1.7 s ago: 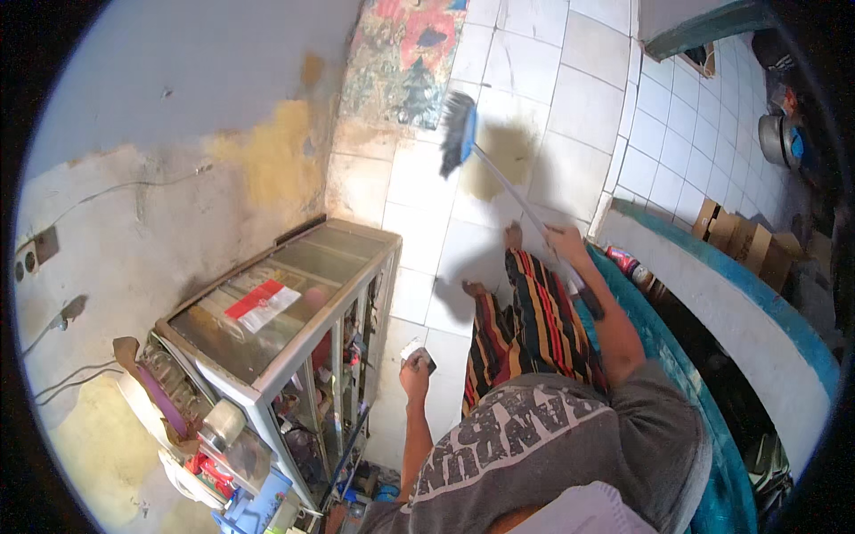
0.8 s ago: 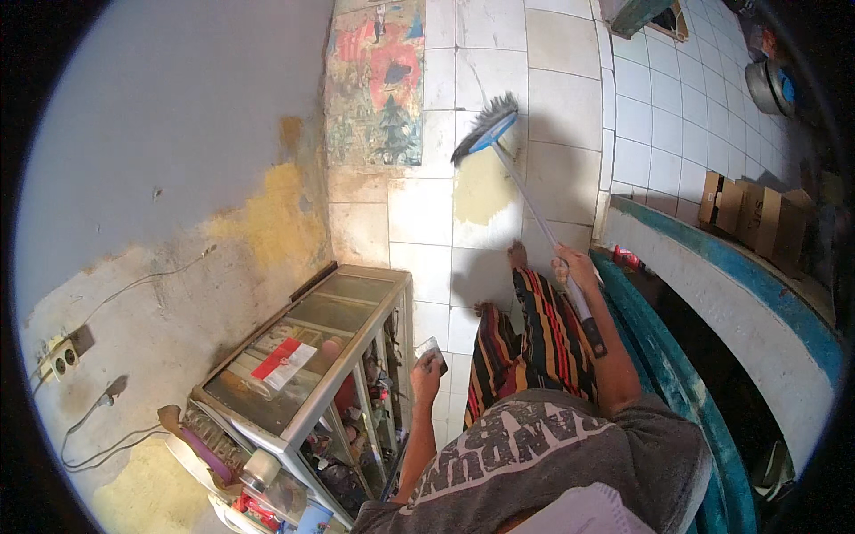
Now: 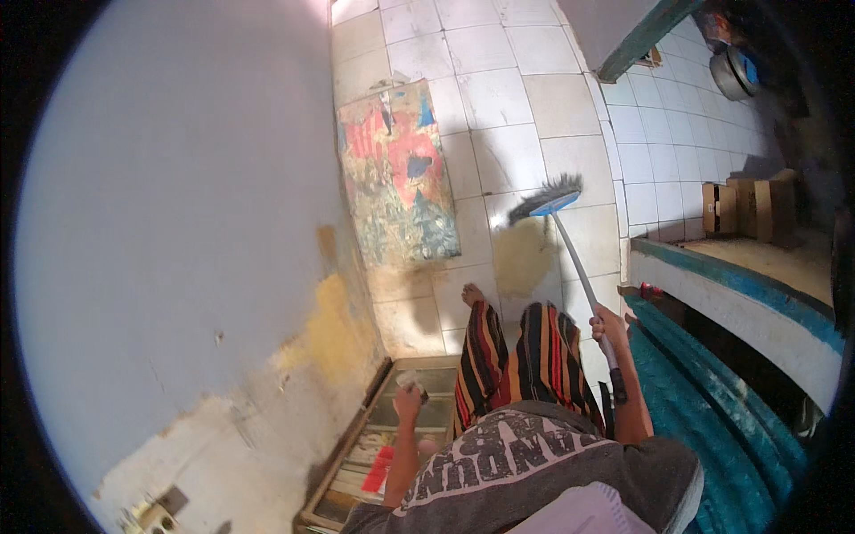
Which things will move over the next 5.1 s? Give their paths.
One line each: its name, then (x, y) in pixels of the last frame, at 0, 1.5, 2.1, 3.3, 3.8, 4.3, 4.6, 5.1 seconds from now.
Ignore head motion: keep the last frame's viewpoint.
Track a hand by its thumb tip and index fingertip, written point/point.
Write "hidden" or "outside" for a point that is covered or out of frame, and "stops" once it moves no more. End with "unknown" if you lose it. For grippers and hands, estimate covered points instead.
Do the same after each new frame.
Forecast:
broom with blue head and gray handle: (577, 264) outside outside outside outside outside outside outside
plaster-coated flat scraper: (412, 386) outside outside outside outside outside outside outside
left hand: (416, 386)/(413, 383) outside outside outside outside outside outside outside
right hand: (595, 297)/(590, 305) outside outside outside outside outside outside outside

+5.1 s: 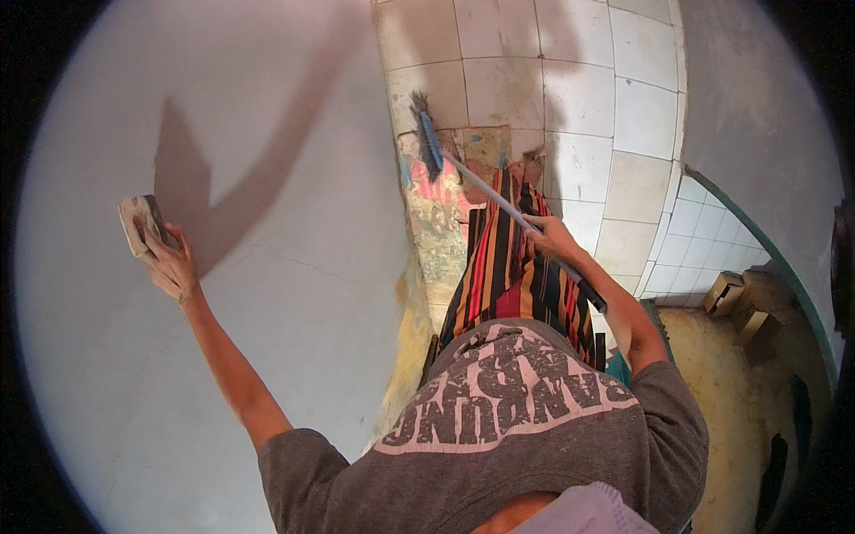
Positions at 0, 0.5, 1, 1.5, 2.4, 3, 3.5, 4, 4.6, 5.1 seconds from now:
broom with blue head and gray handle: (488, 191) (546, 192) (683, 318) (665, 283) (559, 37) outside (697, 57) (805, 153) outside hidden
plaster-coated flat scraper: (143, 224) (102, 242) (443, 448) (474, 478) (248, 367) (158, 148) hidden hidden hidden hidden
left hand: (165, 228)/(139, 220) (124, 241)/(99, 236) (449, 430)/(449, 447) (486, 449)/(489, 475) (292, 356)/(240, 355) (237, 174)/(143, 119) unknown
right hand: (534, 230)/(528, 213) (595, 264)/(590, 239) (690, 355)/(690, 343) (680, 326)/(676, 310) (599, 75)/(592, 69) (639, 36)/(629, 35) (738, 145)/(723, 119) (808, 239)/(801, 214) (736, 29)/(727, 28) unknown

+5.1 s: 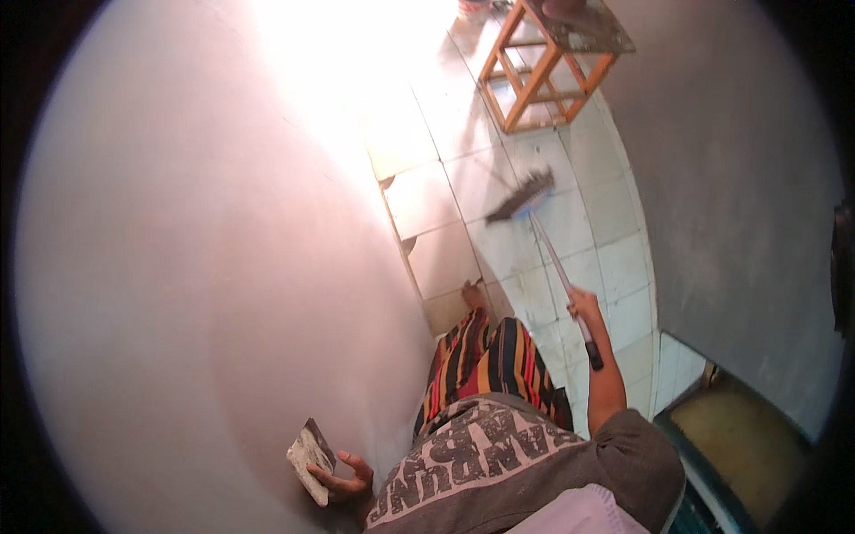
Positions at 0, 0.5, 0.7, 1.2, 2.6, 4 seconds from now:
broom with blue head and gray handle: (553, 256) (391, 144) (382, 84) (432, 36) (291, 50) (281, 92)
plaster-coated flat scraper: (313, 461) (243, 377) (223, 250) (234, 12) (282, 47) hidden
left hand: (335, 457)/(300, 466) (269, 381)/(233, 376) (252, 256)/(212, 243) (247, 13)/(227, 11) (287, 54)/(274, 45) (287, 85)/(284, 89)
right hand: (565, 291)/(565, 288) (411, 171)/(412, 168) (396, 94)/(399, 96) (452, 38)/(451, 45) (490, 79)/(500, 82) (480, 100)/(484, 109)

